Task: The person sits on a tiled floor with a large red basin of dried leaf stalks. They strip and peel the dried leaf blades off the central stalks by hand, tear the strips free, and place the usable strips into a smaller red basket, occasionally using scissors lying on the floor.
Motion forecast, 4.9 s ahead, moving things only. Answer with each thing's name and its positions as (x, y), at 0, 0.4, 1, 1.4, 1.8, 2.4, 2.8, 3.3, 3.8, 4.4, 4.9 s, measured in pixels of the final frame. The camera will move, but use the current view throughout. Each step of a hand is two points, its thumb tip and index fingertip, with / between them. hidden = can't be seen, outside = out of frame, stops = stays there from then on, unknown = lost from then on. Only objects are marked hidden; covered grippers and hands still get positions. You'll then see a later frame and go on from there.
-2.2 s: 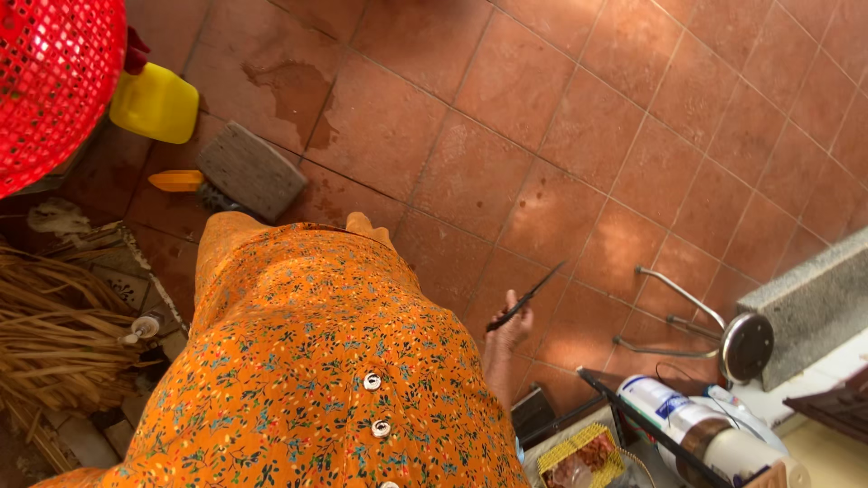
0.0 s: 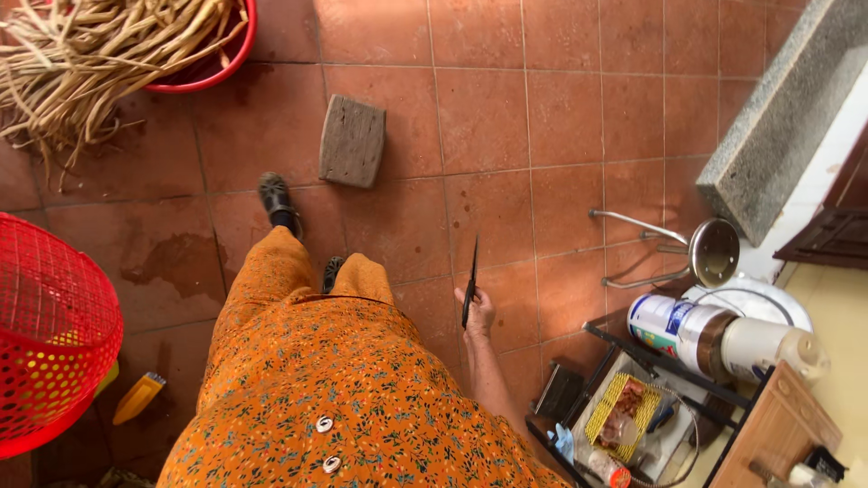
small red perforated basket: hidden (54, 177) (310, 76) outside stops
black-handled scissors: (472, 285) (433, 250) (398, 158) (413, 152) (453, 159) (460, 141) (452, 129) (425, 97) (401, 73) (360, 86) (308, 17)
low wooden stool: (353, 141) (353, 141) (353, 141) (353, 141) (360, 133) (328, 184) (331, 192) (339, 186) stops
right hand: (453, 278)/(467, 273) (412, 236)/(423, 244) (383, 146)/(389, 152) (404, 141)/(407, 147) (444, 155)/(442, 155) (455, 141)/(450, 138) (447, 130)/(441, 126) (422, 103)/(416, 98) (399, 81)/(395, 78) (353, 90)/(359, 91) (313, 34)/(315, 17)

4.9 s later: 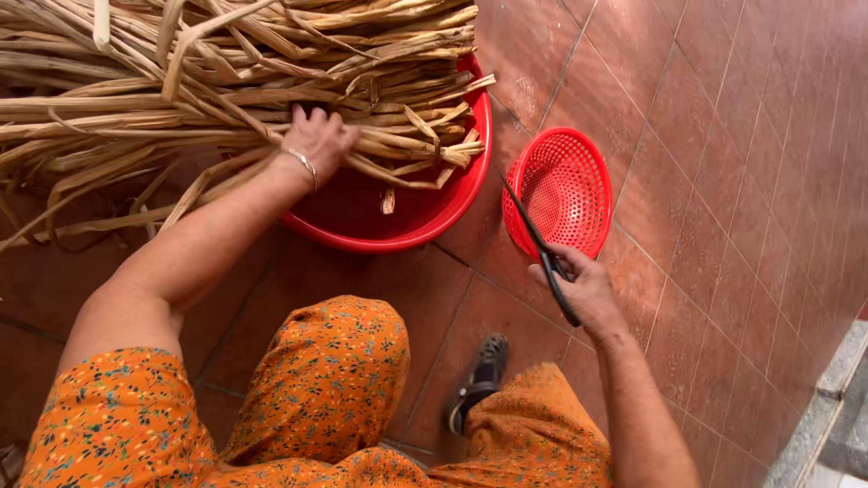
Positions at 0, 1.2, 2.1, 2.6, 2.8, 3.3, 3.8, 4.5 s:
black-handled scissors: (540, 248) (456, 257) (476, 273) stops
long dried leaf stalk: hidden (320, 188) (339, 93) (347, 127) (345, 110) (325, 124) (369, 116) (378, 181)
left hand: (347, 142)/(369, 119) (375, 187)/(369, 178) (370, 113)/(385, 95) (383, 138)/(380, 149) (390, 115)/(396, 98) (370, 134)/(368, 127) (398, 129)/(397, 111) (434, 187)/(447, 153)
right hand: (535, 273)/(542, 249) (444, 273)/(458, 249) (444, 149)/(441, 126) (452, 147)/(445, 143) (436, 151)/(429, 134) (446, 152)/(447, 154) (431, 162)/(427, 147) (453, 167)/(448, 161)

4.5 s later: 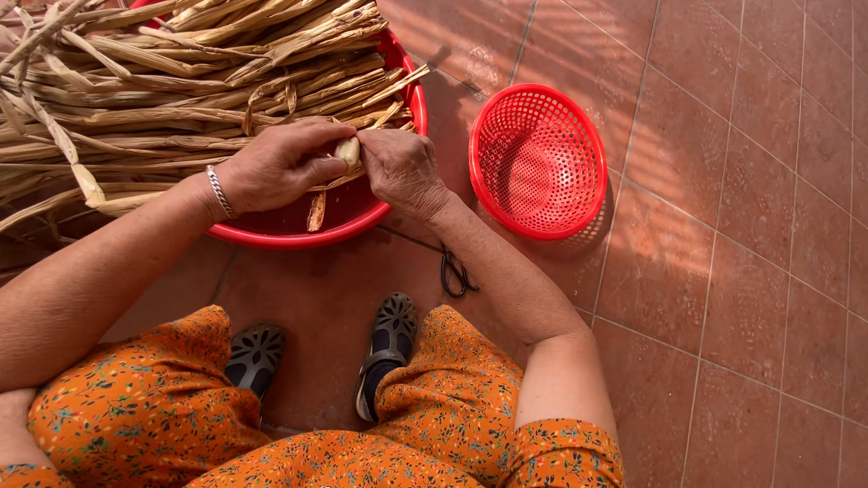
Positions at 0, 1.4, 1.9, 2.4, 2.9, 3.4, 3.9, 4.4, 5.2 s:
long dried leaf stalk: (278, 172) (254, 136) (255, 97) (278, 127) (260, 144) (272, 169) (276, 164) (298, 107) (280, 106)
left hand: (342, 167)/(351, 129) (295, 143)/(305, 120) (285, 105)/(289, 90) (306, 135)/(308, 138) (300, 141)/(297, 141) (314, 151)/(341, 129) (321, 159)/(330, 126) (306, 115)/(301, 102) (279, 112)/(277, 110)
right hand: (361, 142)/(356, 138) (418, 112)/(433, 72) (376, 143)/(365, 121) (369, 139)/(368, 134) (364, 143)/(362, 136) (357, 148)/(352, 136) (348, 138)/(344, 141) (319, 121)/(322, 133) (310, 124)/(303, 106)

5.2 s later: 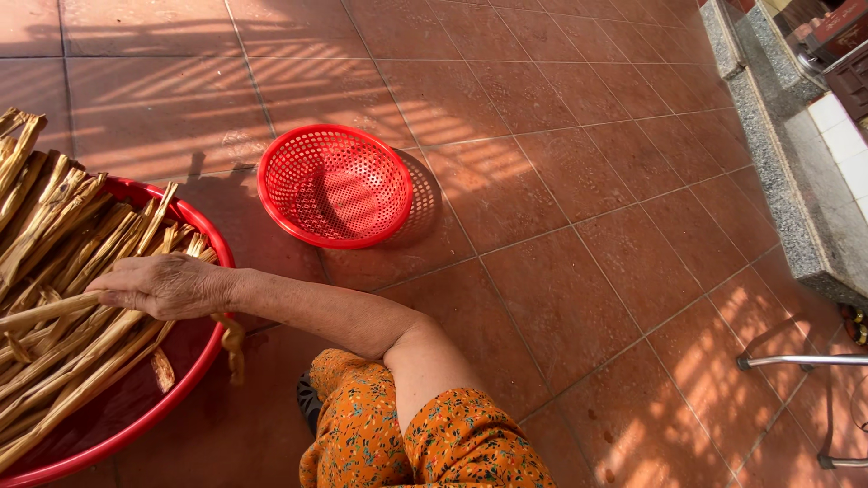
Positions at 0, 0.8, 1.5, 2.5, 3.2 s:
long dried leaf stalk: (47, 312) (27, 315) (82, 322) (83, 336) (54, 361)
left hand: (55, 317)/(56, 316) (35, 336)/(39, 333) (79, 342)/(64, 304) (97, 334)/(84, 302) (63, 325)/(54, 305)
right hand: (84, 306)/(67, 295) (96, 312)/(83, 298) (87, 293)/(106, 294) (98, 304)/(110, 308) (90, 297)/(102, 300)

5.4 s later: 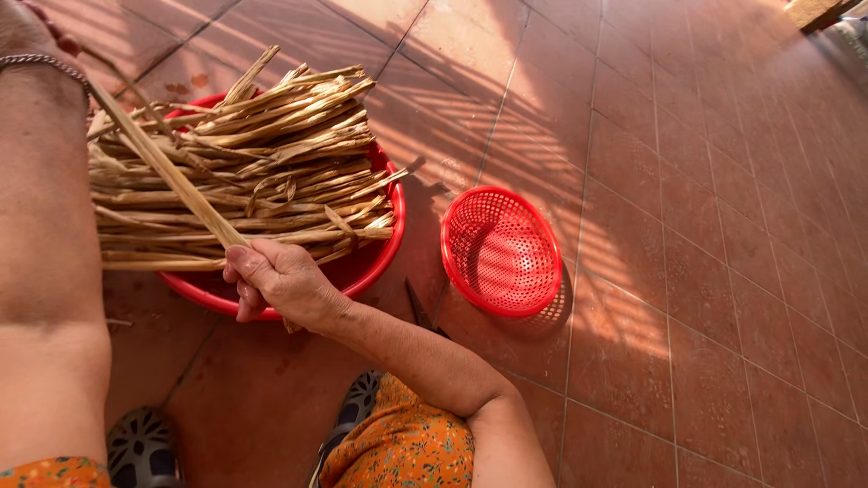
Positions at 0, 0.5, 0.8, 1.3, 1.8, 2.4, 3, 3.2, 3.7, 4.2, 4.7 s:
long dried leaf stalk: (156, 160) (116, 179) (113, 182) (213, 242) (285, 254) (276, 210) (335, 277) (338, 268) (312, 248) (286, 271) (295, 272)
right hand: (239, 247)/(233, 277) (223, 276)/(229, 309) (234, 281)/(232, 299) (349, 256)/(366, 260) (319, 285)/(309, 275) (314, 221)/(308, 230) (407, 198)/(397, 200) (423, 197)/(419, 197) (451, 208)/(448, 207) (322, 258)/(320, 253) (321, 237)/(322, 234)

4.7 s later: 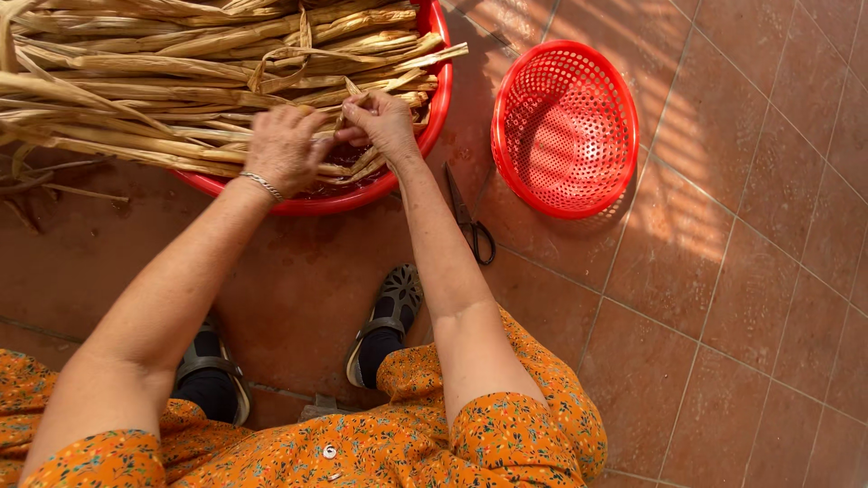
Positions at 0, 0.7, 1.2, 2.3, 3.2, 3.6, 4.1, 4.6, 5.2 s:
black-handled scissors: (465, 220) (463, 218) (458, 222) (457, 215) (406, 188) (419, 177) (381, 176) (393, 189) (441, 204)
long dried leaf stalk: (319, 146) (302, 125) (290, 118) (336, 119) (176, 155) (228, 159) (284, 127) (318, 158) (288, 123)
left hand: (328, 142)/(324, 121) (327, 113)/(329, 109) (316, 110)/(321, 95) (408, 108)/(414, 101) unknown
right hand: (346, 105)/(347, 100) (454, 237)/(470, 219) (451, 232)/(473, 221) (438, 197)/(421, 196) (382, 178)/(396, 175) (400, 177)/(410, 178) (389, 181)/(369, 163) (384, 190)/(372, 181) (416, 193)/(442, 196)

